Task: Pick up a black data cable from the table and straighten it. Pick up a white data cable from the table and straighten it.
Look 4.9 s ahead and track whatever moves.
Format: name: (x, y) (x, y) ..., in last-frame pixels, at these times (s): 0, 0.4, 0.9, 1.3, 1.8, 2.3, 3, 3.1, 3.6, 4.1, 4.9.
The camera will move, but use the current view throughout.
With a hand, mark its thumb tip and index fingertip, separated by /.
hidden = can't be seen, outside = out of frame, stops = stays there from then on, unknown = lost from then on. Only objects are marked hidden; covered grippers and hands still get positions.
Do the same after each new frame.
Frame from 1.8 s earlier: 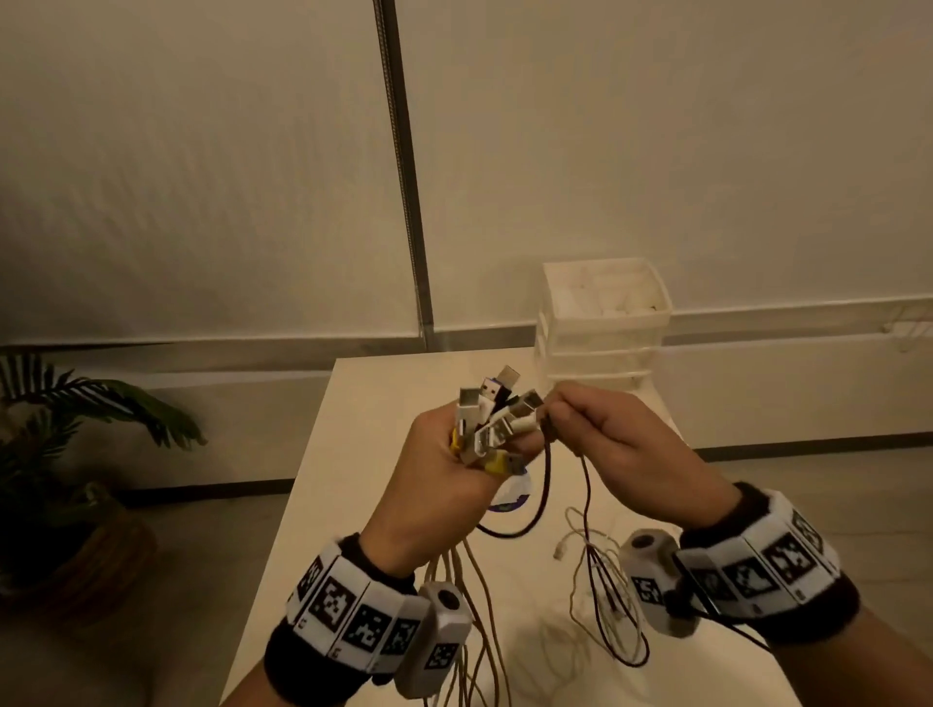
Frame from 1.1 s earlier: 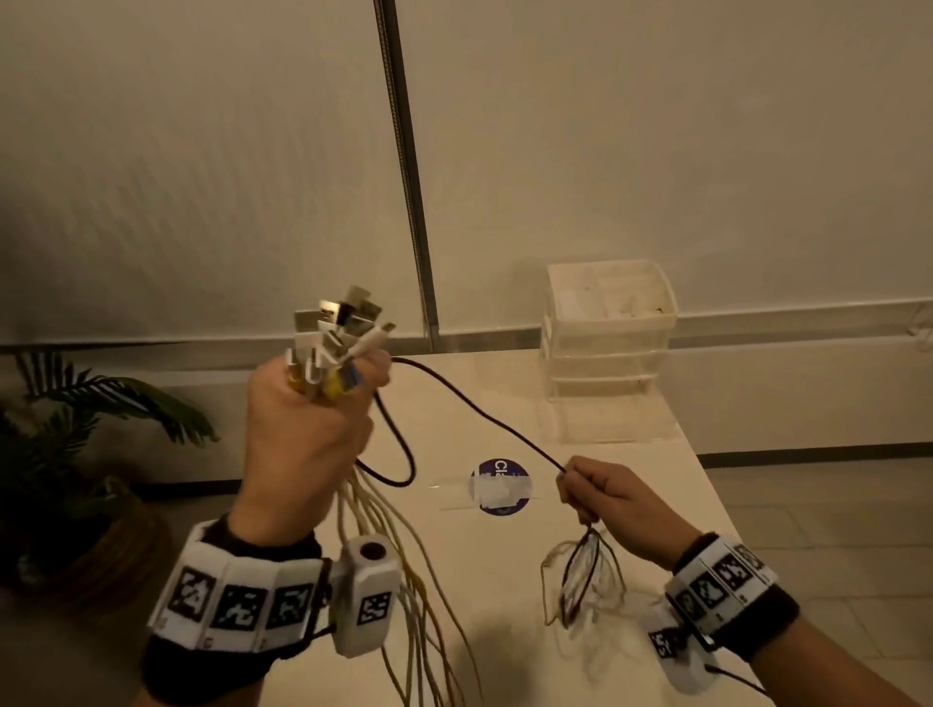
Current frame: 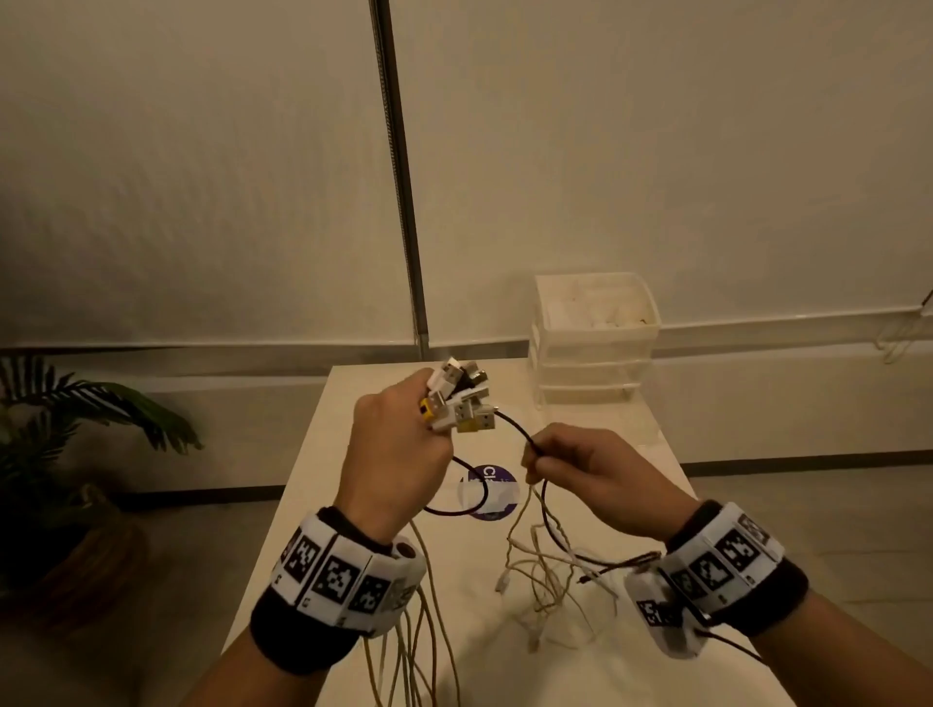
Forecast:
bundle of data cables: (437, 445) (387, 429) (412, 432) (322, 433) (407, 468) (430, 443) hidden hidden hidden hidden (408, 546)
black data cable: (522, 434) (488, 435) (483, 433) (450, 418) (512, 425) (487, 442) hidden hidden hidden hidden (491, 666)
white data cable: hidden hidden hidden hidden hidden hidden (493, 569) (493, 569) (493, 569) (493, 569) (530, 542)
left hand: (429, 414)/(452, 415) (376, 385)/(395, 389) (408, 379)/(441, 375) (312, 366)/(323, 369) (413, 434)/(440, 437) (428, 404)/(455, 392) unknown
right hand: (539, 464)/(527, 466) (535, 477)/(522, 490) (470, 452)/(453, 451) (526, 477)/(519, 494) (563, 441)/(543, 446) (518, 440)/(506, 454) unknown

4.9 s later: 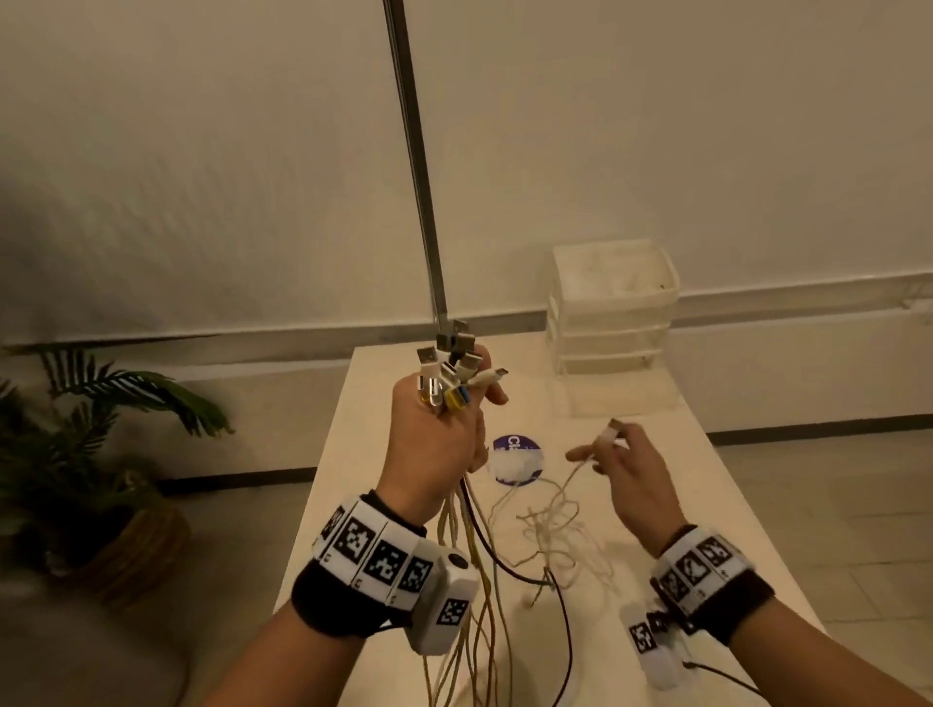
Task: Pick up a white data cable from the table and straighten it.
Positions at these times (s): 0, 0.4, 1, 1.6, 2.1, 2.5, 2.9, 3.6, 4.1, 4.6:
bundle of data cables: (459, 481) (516, 433) (495, 405) (511, 406) (512, 421) (397, 405) (499, 422) (387, 393) (514, 405) (415, 389)
black data cable: (542, 580) (569, 526) (587, 497) (552, 544) (553, 550) (501, 505) (512, 513) (470, 503) (556, 530) (485, 505)
white data cable: (561, 496) (555, 405) (515, 385) (600, 449) (604, 449) (546, 362) (616, 444) (553, 353) (618, 431) (535, 331)
left hand: (482, 360)/(505, 382) (544, 309)/(560, 314) (503, 273)/(513, 293) (541, 370)/(554, 364) (521, 394)/(541, 398) (409, 322)/(415, 340) (522, 380)/(546, 337) (375, 324)/(388, 327) (517, 366)/(533, 372) (407, 328)/(411, 275)
right hand: (600, 434)/(594, 439) (546, 309)/(521, 323) (532, 394)/(513, 386) (560, 361)/(560, 394) (561, 355)/(572, 391) (578, 361)/(579, 396) (555, 356)/(564, 390) (596, 356)/(598, 389) (566, 340)/(574, 377) (581, 351)/(584, 386)

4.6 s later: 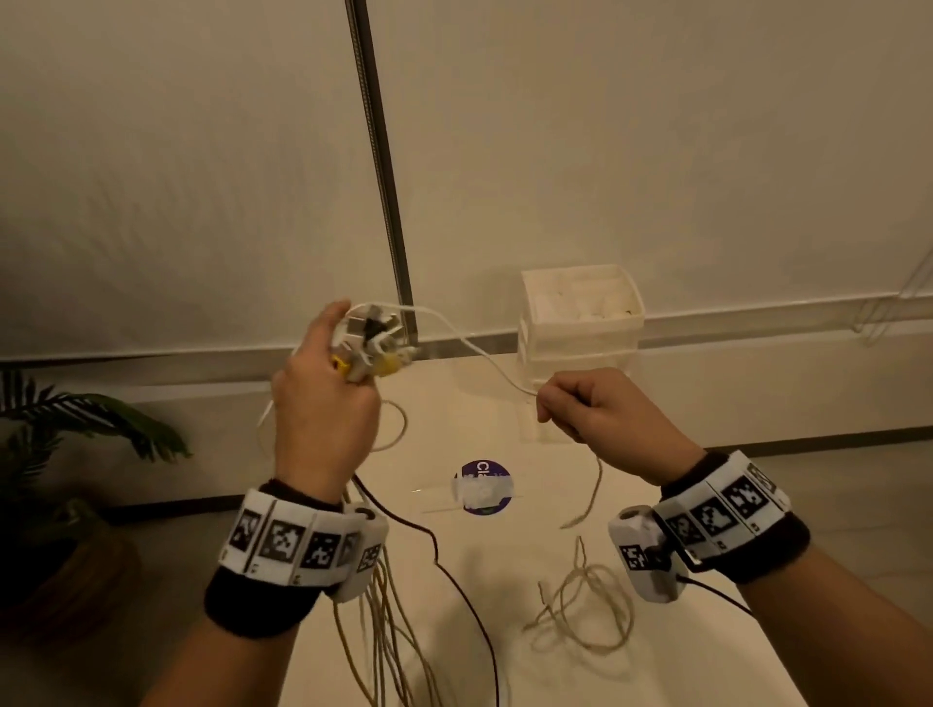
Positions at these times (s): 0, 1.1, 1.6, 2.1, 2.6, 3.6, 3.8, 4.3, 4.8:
bundle of data cables: (364, 430) (357, 470) (350, 536) (374, 574) (403, 576) (490, 479) (489, 476) (467, 463) (447, 469)
black data cable: (436, 557) (447, 580) (427, 643) (476, 696) (477, 704) (511, 585) (511, 566) (508, 590) (483, 605)
white data cable: (496, 364) (502, 444) (451, 649) outside outside hidden hidden hidden hidden
white data cable: (586, 605) (586, 605) (586, 605) (586, 605) (585, 620) (568, 553) (540, 535) (539, 512) (553, 485)
left hand: (356, 366)/(361, 309) (369, 393)/(376, 416) (396, 447)/(411, 420) (397, 510)/(406, 490) (461, 459)/(464, 486) (548, 397)/(546, 390) (550, 392)/(523, 372) (487, 362)/(512, 373) (498, 421)/(515, 423)
right hand: (540, 389)/(542, 426) (589, 490)/(579, 528) unknown

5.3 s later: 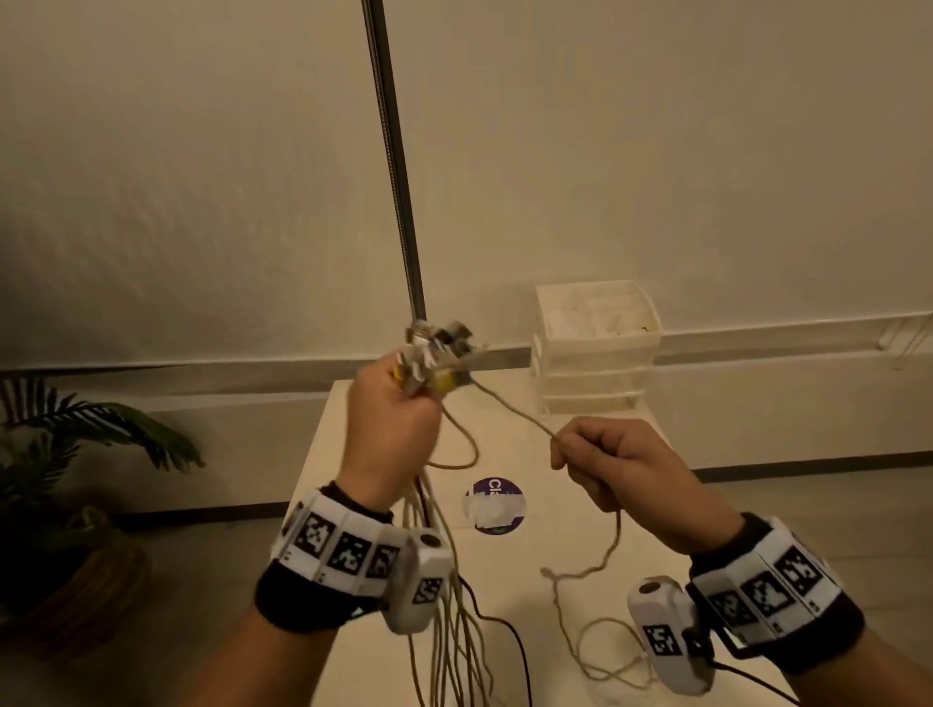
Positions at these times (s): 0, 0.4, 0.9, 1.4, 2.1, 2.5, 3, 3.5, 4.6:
bundle of data cables: (423, 466) (469, 491) (400, 473) (514, 504) (512, 529) (440, 499) (526, 519) (493, 519) hidden
black data cable: (496, 620) (489, 607) (481, 629) (519, 679) (539, 686) (513, 658) (543, 690) (520, 684) hidden
white data cable: (612, 532) (635, 575) (585, 461) (576, 560) (612, 582) (579, 490) (582, 619) (565, 567) hidden
left hand: (441, 385)/(467, 382) (493, 443)/(531, 406) (400, 406)/(426, 406) (518, 476)/(541, 488) (557, 466)/(579, 404) (432, 429)/(459, 444) (538, 483)/(572, 479) (508, 471)/(522, 483) unknown
right hand: (562, 438)/(557, 472) (576, 458)/(573, 492) (605, 460)/(608, 507) (576, 452)/(587, 500) (590, 457)/(591, 503) (622, 465)/(617, 511) (573, 464)/(580, 505) (580, 459)/(574, 499) unknown

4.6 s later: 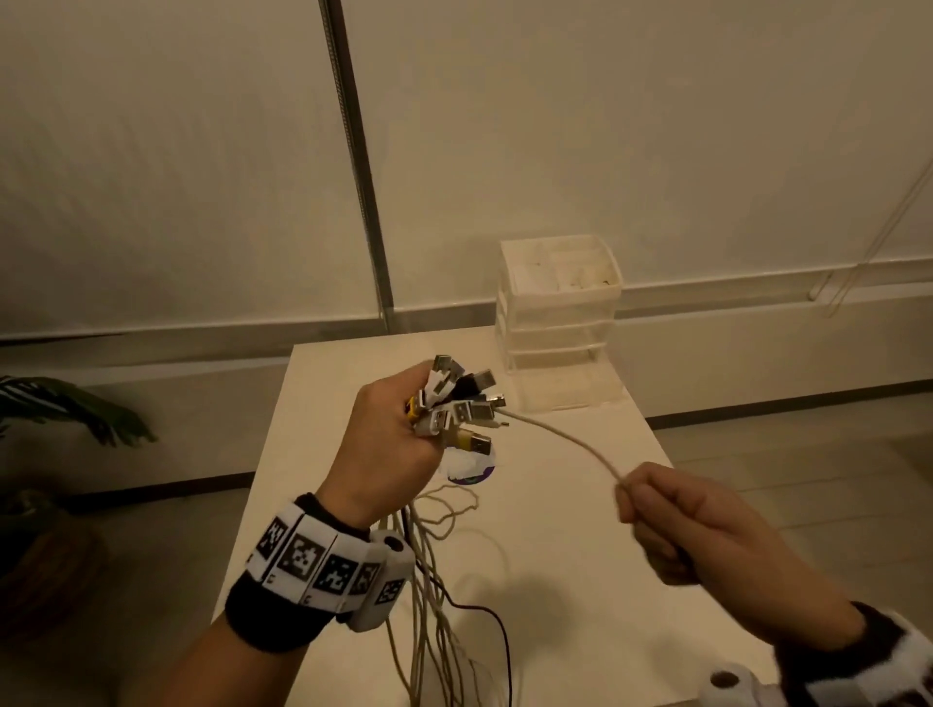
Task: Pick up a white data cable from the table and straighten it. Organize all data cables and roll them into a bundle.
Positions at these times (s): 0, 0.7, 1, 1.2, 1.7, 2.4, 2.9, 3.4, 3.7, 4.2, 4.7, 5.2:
bundle of data cables: hidden hidden hidden hidden (373, 558) (434, 472) (424, 498) (460, 442) (482, 348) (502, 401) (502, 425) (505, 398)

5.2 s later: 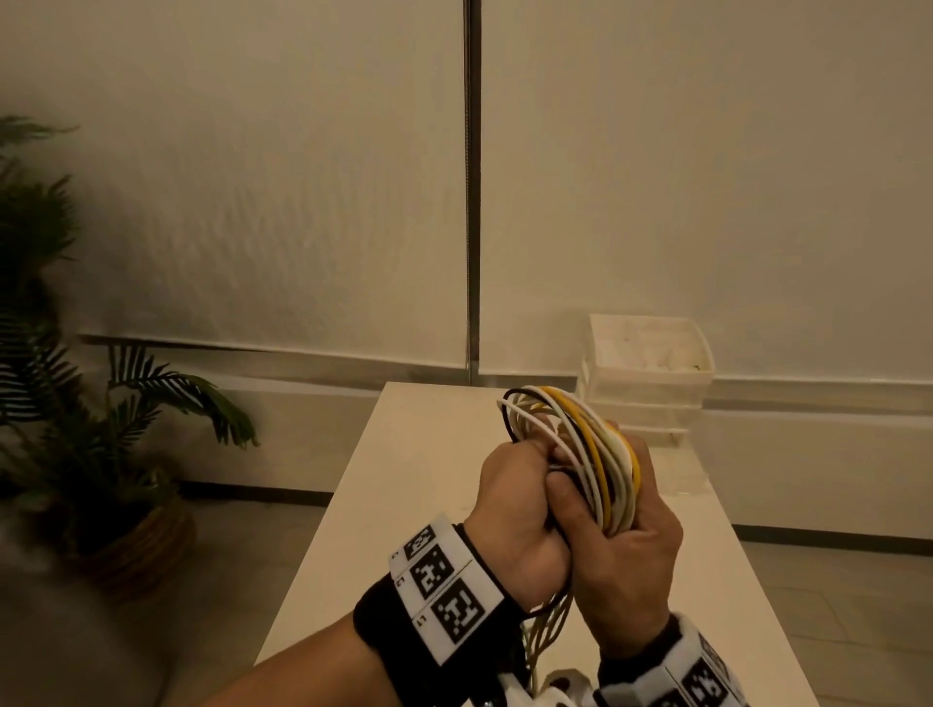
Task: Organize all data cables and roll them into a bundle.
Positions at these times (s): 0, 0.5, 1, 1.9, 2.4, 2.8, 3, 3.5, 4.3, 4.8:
bundle of data cables: (583, 455) (550, 436) (550, 440) (518, 480) (540, 475) (550, 480) (550, 478) (537, 549) (547, 536) (520, 502)
left hand: (565, 426)/(614, 429) (543, 418)/(583, 423) (529, 407)/(551, 419) (529, 468)/(537, 422) (519, 451)/(526, 428) (514, 452)/(521, 433) (515, 451)/(524, 442) (533, 532)/(600, 409) (536, 498)/(558, 423) (502, 473)/(509, 446)
right hand: (559, 483)/(578, 431) (569, 411)/(553, 412) (532, 474)/(539, 439) (526, 482)/(525, 483) (545, 452)/(552, 416) (602, 462)/(557, 440) (536, 486)/(546, 437) (532, 526)/(514, 452) (536, 515)/(519, 411) (548, 482)/(544, 452)

